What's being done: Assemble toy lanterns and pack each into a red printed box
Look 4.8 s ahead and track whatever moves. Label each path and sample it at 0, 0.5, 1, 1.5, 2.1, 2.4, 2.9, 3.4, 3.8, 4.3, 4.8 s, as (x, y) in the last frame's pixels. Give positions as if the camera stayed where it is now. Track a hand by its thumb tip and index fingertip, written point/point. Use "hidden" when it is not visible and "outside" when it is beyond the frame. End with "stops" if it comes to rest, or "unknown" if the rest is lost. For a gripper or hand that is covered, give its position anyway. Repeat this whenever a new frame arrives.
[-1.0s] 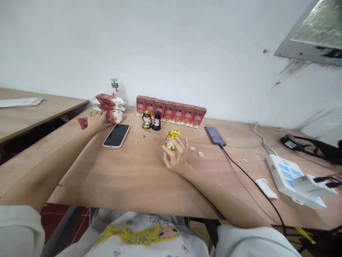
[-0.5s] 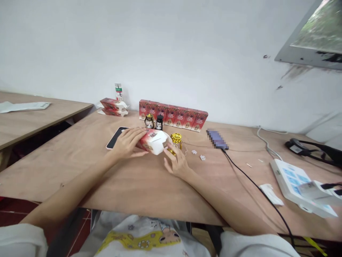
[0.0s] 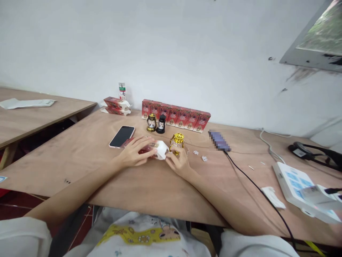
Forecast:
red printed box: (149, 148) (144, 151) (144, 153) (143, 152) (142, 153) (142, 152) (141, 154) (142, 154) (144, 156) (152, 145) (152, 147)
left hand: (147, 155)/(158, 152) (150, 159)/(160, 152) (152, 161)/(160, 158) (151, 160)/(157, 155) (153, 162)/(159, 151) (152, 162)/(156, 154) (155, 166)/(159, 159) (155, 166)/(158, 159) (157, 175)/(160, 166) (154, 163)/(149, 141) (151, 154)/(150, 140)
right hand: (167, 156)/(165, 154) (164, 158)/(161, 158) (164, 158)/(162, 159) (162, 159)/(162, 151) (166, 160)/(166, 154) (167, 161)/(162, 155) (159, 163)/(162, 159) (159, 163)/(162, 157) (157, 169)/(155, 151) (156, 167)/(150, 160) (160, 163)/(155, 155)

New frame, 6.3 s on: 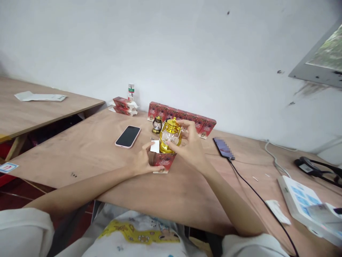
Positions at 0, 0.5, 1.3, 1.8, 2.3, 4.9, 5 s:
red printed box: (163, 159) (164, 159) (167, 157) (165, 158) (163, 157) (188, 126) (188, 126)
shiny gold toy lantern: (170, 136) (170, 144) (169, 153) hidden hidden hidden hidden
left hand: (161, 167)/(153, 142) (161, 169)/(154, 142) (162, 170)/(165, 147) (162, 169)/(164, 146) (162, 167)/(156, 138) unknown
right hand: (168, 141)/(175, 122) (167, 151)/(167, 140) (186, 145)/(173, 141) (165, 149)/(165, 123) (164, 152)/(156, 140) (170, 125)/(167, 117) (169, 126)/(167, 118)

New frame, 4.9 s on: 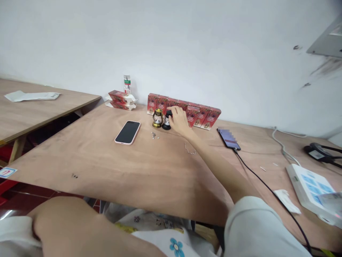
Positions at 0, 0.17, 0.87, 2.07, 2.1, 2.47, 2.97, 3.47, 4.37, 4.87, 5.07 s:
black toy lantern: (167, 121) (167, 122) (174, 136) (173, 146) stops
right hand: (171, 118)/(167, 110) (170, 119)/(167, 110) (177, 145)/(179, 135) (169, 148)/(171, 142) stops

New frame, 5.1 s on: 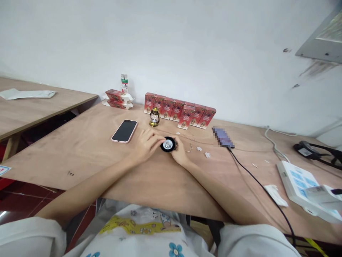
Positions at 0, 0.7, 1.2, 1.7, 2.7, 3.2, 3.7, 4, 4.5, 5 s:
black toy lantern: (168, 144) (168, 144) (167, 144) (168, 144) (169, 144) (166, 142) (157, 139) stops
small white battery cover: (199, 148) (199, 148) (199, 148) (199, 148) (199, 148) (199, 148) (199, 148) (199, 148) (199, 148) (189, 148)
left hand: (162, 139)/(162, 139) (157, 136)/(158, 136) (151, 135)/(150, 135) (164, 140)/(163, 140) (166, 149)/(167, 146) (167, 153)/(167, 133) (158, 141)/(159, 129) (161, 144)/(160, 133) stops
right hand: (167, 147)/(167, 140) (168, 148)/(167, 139) (167, 147)/(167, 140) (167, 147)/(167, 139) (167, 147)/(168, 139) (164, 149)/(165, 140) (171, 144)/(172, 135) (177, 138)/(177, 132) (178, 141)/(176, 140) (199, 152)/(193, 152)

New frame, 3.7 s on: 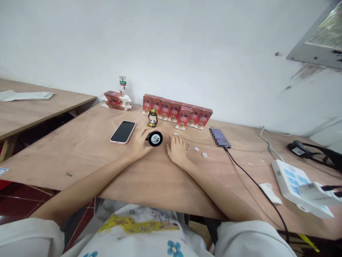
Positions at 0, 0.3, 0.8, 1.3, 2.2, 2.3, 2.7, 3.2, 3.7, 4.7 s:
black toy lantern: (155, 139) (157, 140) (156, 141) (156, 140) (162, 148) (162, 148) (163, 151) (163, 151) (165, 152) (165, 154)
small white battery cover: (197, 148) (197, 148) (197, 148) (188, 148) (170, 148) (170, 149) (167, 151) (167, 153) stops
left hand: (156, 141)/(157, 130) (159, 145)/(158, 134) (158, 144)/(158, 135) (158, 144)/(157, 135) (162, 151)/(166, 139) (162, 152)/(166, 140) (163, 153)/(168, 142) (163, 154)/(167, 143) (165, 156)/(169, 144) (165, 157)/(171, 146)
right hand: (169, 144)/(170, 135) (175, 139)/(175, 133) (176, 142)/(174, 140) (197, 153)/(191, 152) (172, 151)/(171, 149) (172, 152)/(171, 149) (171, 153)/(169, 149) (170, 156)/(168, 153) stops

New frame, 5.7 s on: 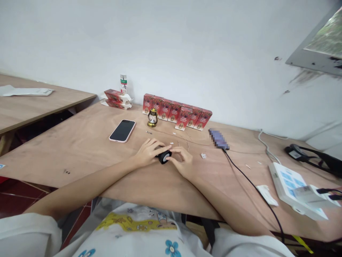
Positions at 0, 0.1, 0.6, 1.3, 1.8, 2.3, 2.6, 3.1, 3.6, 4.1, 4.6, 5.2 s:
black toy lantern: (164, 155) (163, 153) (161, 152) (160, 148) (161, 148) (161, 149) (161, 150) (156, 143) (156, 142) (155, 141) (155, 143) (156, 144)
tiny white plastic tab: (172, 143) (172, 143) (172, 143) (172, 143) (172, 143) (172, 143) (172, 143) (172, 143) (172, 144) (168, 146) (163, 149) (163, 149)
left hand: (164, 156)/(170, 146) (164, 155)/(169, 144) (161, 150)/(166, 146) (161, 148)/(162, 135) (161, 149)/(162, 135) (163, 150)/(163, 136) (159, 150)/(162, 141) (156, 146)/(155, 136) stops
right hand: (167, 157)/(169, 153) (167, 158)/(168, 151) (167, 160)/(165, 155) (169, 158)/(167, 152) (169, 157)/(168, 154) (170, 157)/(168, 155) (169, 158)/(166, 152) (174, 144)/(172, 143) (174, 143)/(173, 145) (173, 144)/(171, 147) (166, 151)/(160, 151) (165, 150)/(163, 149)

